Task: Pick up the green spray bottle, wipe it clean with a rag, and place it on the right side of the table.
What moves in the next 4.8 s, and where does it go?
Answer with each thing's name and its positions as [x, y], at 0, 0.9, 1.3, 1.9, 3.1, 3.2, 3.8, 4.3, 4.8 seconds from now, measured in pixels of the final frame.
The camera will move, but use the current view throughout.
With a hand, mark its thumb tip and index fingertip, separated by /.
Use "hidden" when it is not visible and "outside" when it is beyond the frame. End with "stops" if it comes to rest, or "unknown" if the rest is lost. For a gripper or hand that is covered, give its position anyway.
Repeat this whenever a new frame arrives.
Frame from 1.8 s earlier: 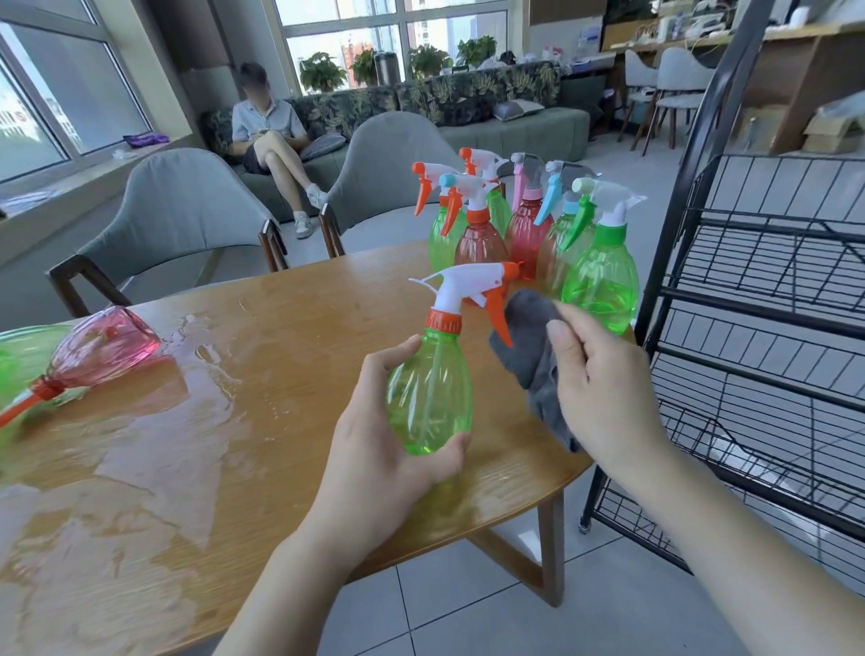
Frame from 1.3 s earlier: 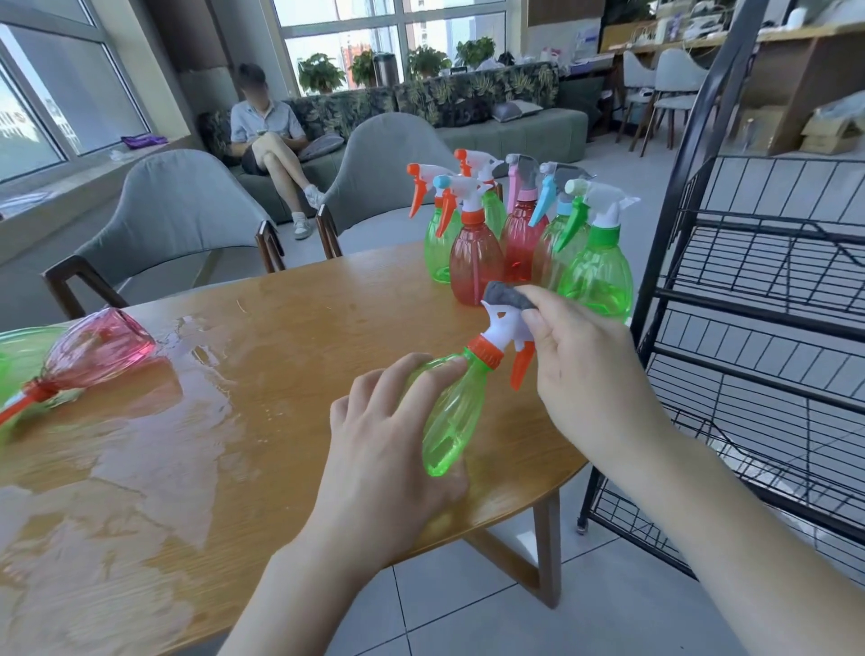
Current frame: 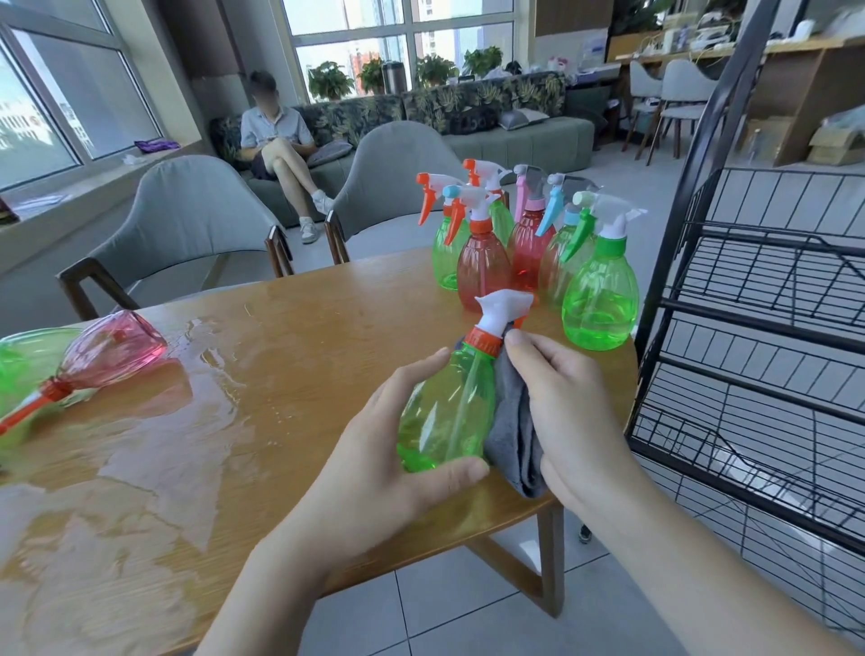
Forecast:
green spray bottle with orange trigger: [457, 395] [468, 387] [473, 391] [454, 378] [459, 381] [457, 381] [463, 387] [460, 402] [461, 388]
dark gray rag: [514, 419] [517, 389] [524, 395] [506, 392] [512, 394] [518, 373] [509, 318] [478, 344] [499, 360]
left hand: [487, 468]/[456, 358] [496, 446]/[459, 353] [511, 445]/[452, 344] [486, 440]/[437, 339] [479, 441]/[433, 344] [479, 436]/[434, 343] [485, 454]/[449, 353] [487, 450]/[451, 351] [485, 454]/[439, 352]
right hand: [511, 325]/[482, 343] [486, 318]/[488, 350] [488, 318]/[494, 351] [490, 350]/[486, 311] [521, 331]/[509, 318] [536, 309]/[525, 292] [521, 271]/[523, 254] [475, 316]/[479, 297] [498, 315]/[498, 302]

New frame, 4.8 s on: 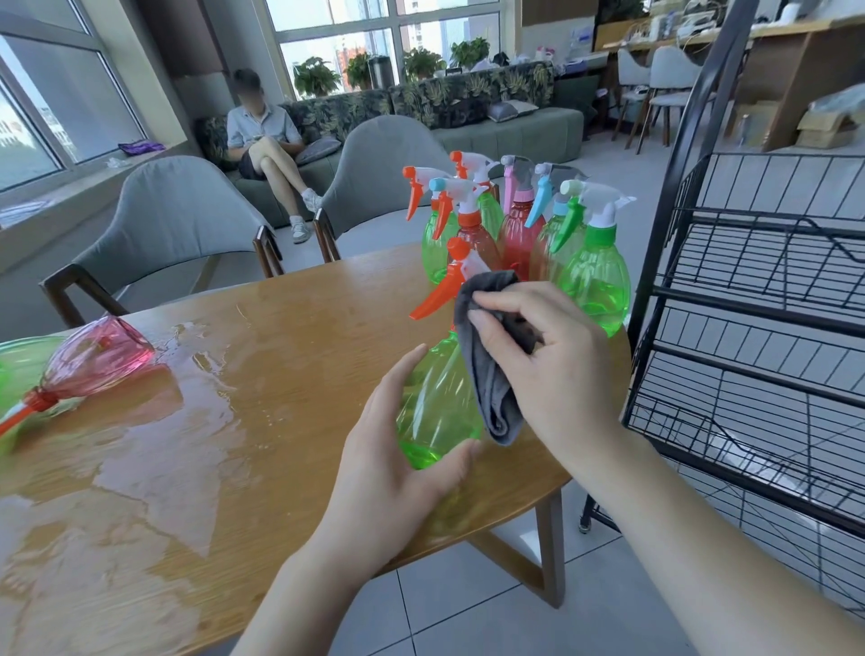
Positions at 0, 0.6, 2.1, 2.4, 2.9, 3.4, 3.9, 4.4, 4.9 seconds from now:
green spray bottle with orange trigger: [443, 385] [449, 377] [555, 271] stops
dark gray rag: [489, 354] [518, 383] [520, 407] [505, 415] [566, 415] [583, 432] [603, 339] [575, 289] [572, 257]
left hand: [478, 450]/[429, 349] [474, 443]/[426, 350] [500, 355]/[505, 353] [515, 331]/[526, 327] [514, 396]/[503, 345] [554, 391]/[559, 393] [538, 220]/[539, 190] [502, 147]/[528, 130] [524, 167]/[511, 173]
right hand: [487, 309]/[487, 295] [518, 331]/[516, 324] [549, 360]/[539, 365] [516, 366]/[512, 331] [575, 361]/[566, 361] [584, 345]/[569, 348] [626, 230]/[637, 196] [643, 144]/[634, 156] [632, 191]/[597, 178]

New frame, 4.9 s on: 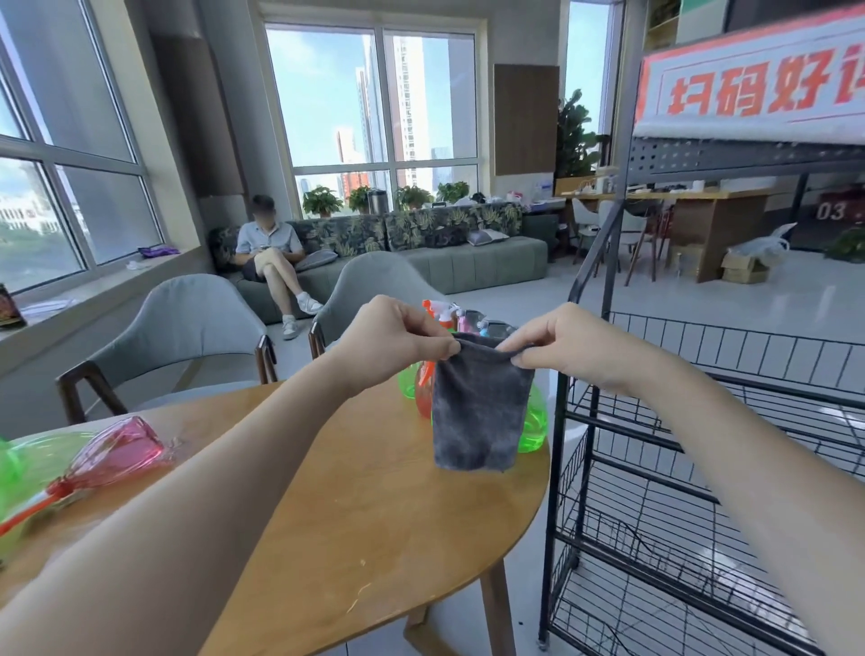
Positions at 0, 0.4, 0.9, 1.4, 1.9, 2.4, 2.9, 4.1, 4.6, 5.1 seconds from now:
dark gray rag: [480, 403] [495, 433] [457, 425] [478, 477] [490, 490] [495, 510] [498, 522] [262, 603] outside outside
left hand: [451, 348]/[443, 351] [451, 337]/[446, 339] [448, 356]/[449, 348] [434, 377]/[437, 373] [446, 451]/[452, 429] [453, 471]/[459, 452] [449, 522]/[465, 519] [246, 577]/[261, 570] outside outside
right hand: [514, 365]/[493, 357] [502, 346]/[506, 349] [465, 380]/[468, 365] [500, 390]/[506, 385] [511, 447]/[510, 434] [513, 472]/[503, 459] [530, 524]/[522, 517] [261, 574]/[288, 551] outside outside

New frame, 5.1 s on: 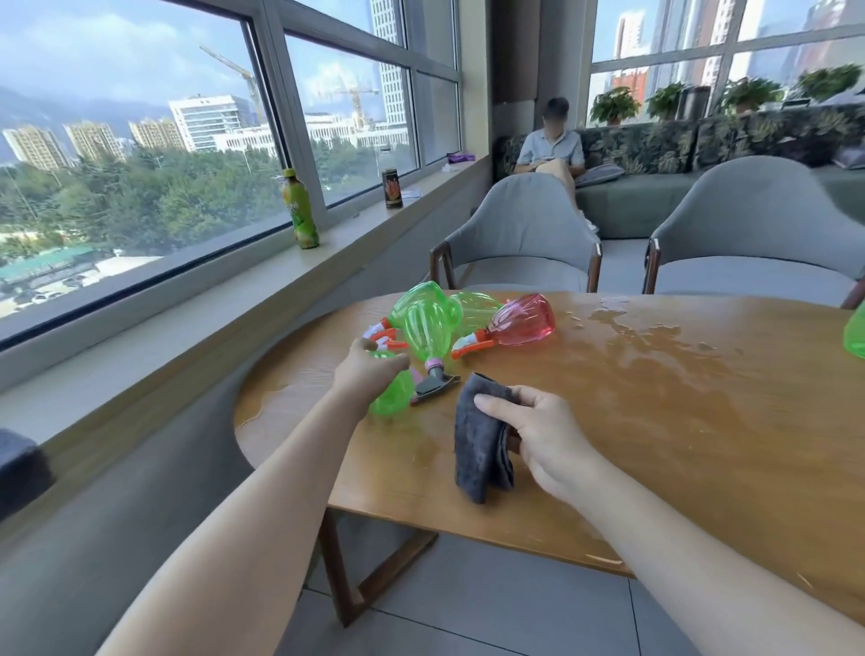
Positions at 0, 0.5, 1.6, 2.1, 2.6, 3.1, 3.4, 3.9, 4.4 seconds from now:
dark gray rag: [481, 437] [685, 479] outside outside outside outside outside outside outside
green spray bottle with orange trigger: [391, 387] [559, 405] outside outside outside outside outside outside outside
left hand: [407, 356]/[379, 344] [588, 464]/[558, 397] outside outside outside outside outside outside outside
right hand: [475, 402]/[481, 398] [669, 435]/[671, 421] outside outside outside outside outside outside outside

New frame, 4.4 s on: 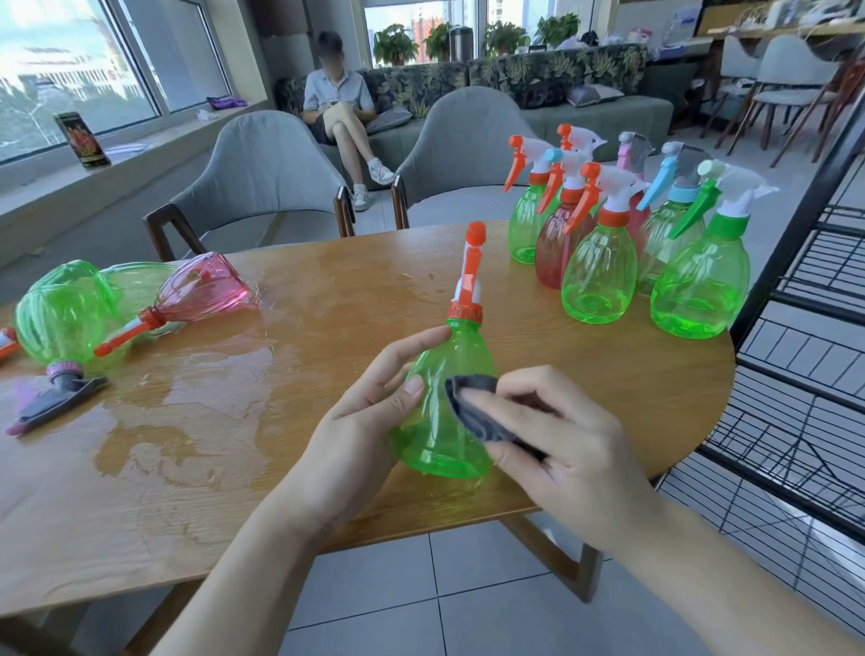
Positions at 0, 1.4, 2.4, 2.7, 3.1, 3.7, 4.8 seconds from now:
dark gray rag: [487, 413] [474, 444] [487, 393] [450, 444] [445, 448] [475, 408] [482, 397]
left hand: [427, 381]/[455, 339] [436, 370]/[459, 343] [429, 375]/[456, 346] [422, 361]/[446, 337] [423, 366]/[441, 337] [425, 377]/[454, 346] [433, 378]/[452, 346]
right hand: [492, 411]/[477, 378] [462, 458]/[464, 419] [482, 397]/[486, 354] [463, 448]/[453, 426] [456, 449]/[447, 427] [485, 409]/[479, 383] [492, 396]/[486, 373]

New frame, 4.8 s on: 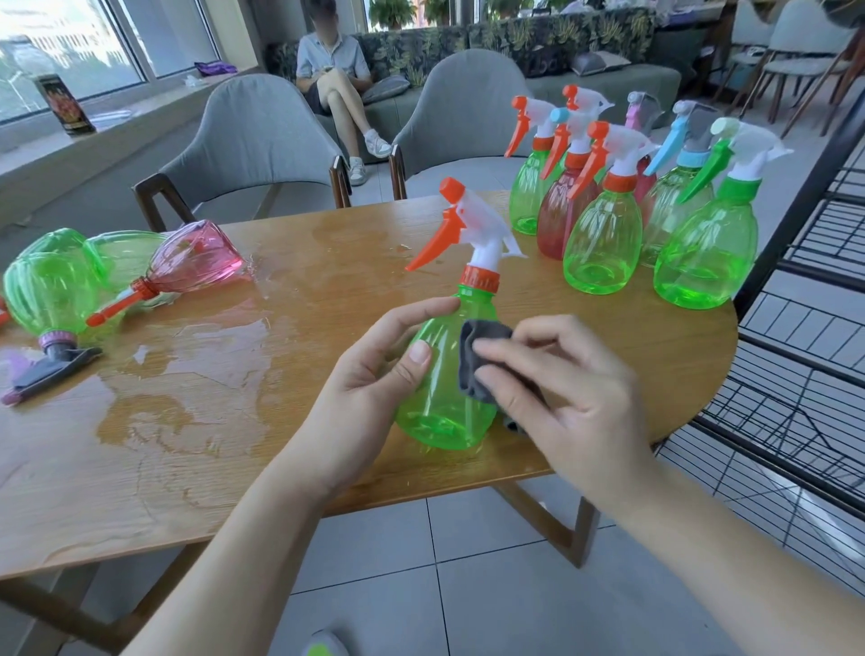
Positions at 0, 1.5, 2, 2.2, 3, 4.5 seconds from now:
dark gray rag: [484, 363] [486, 373] [473, 355] [503, 347] [456, 407] [552, 348]
green spray bottle with orange trigger: [451, 361] [446, 355] [448, 352] [459, 360] [448, 337] [506, 351]
left hand: [434, 342]/[453, 311] [428, 344]/[442, 303] [434, 345]/[443, 304] [444, 347]/[449, 308] [426, 331]/[436, 296] [490, 348]/[495, 300]
right hand: [493, 361]/[488, 338] [480, 387]/[481, 356] [477, 370]/[476, 340] [509, 328]/[503, 299] [469, 411]/[456, 389] [557, 333]/[547, 311]

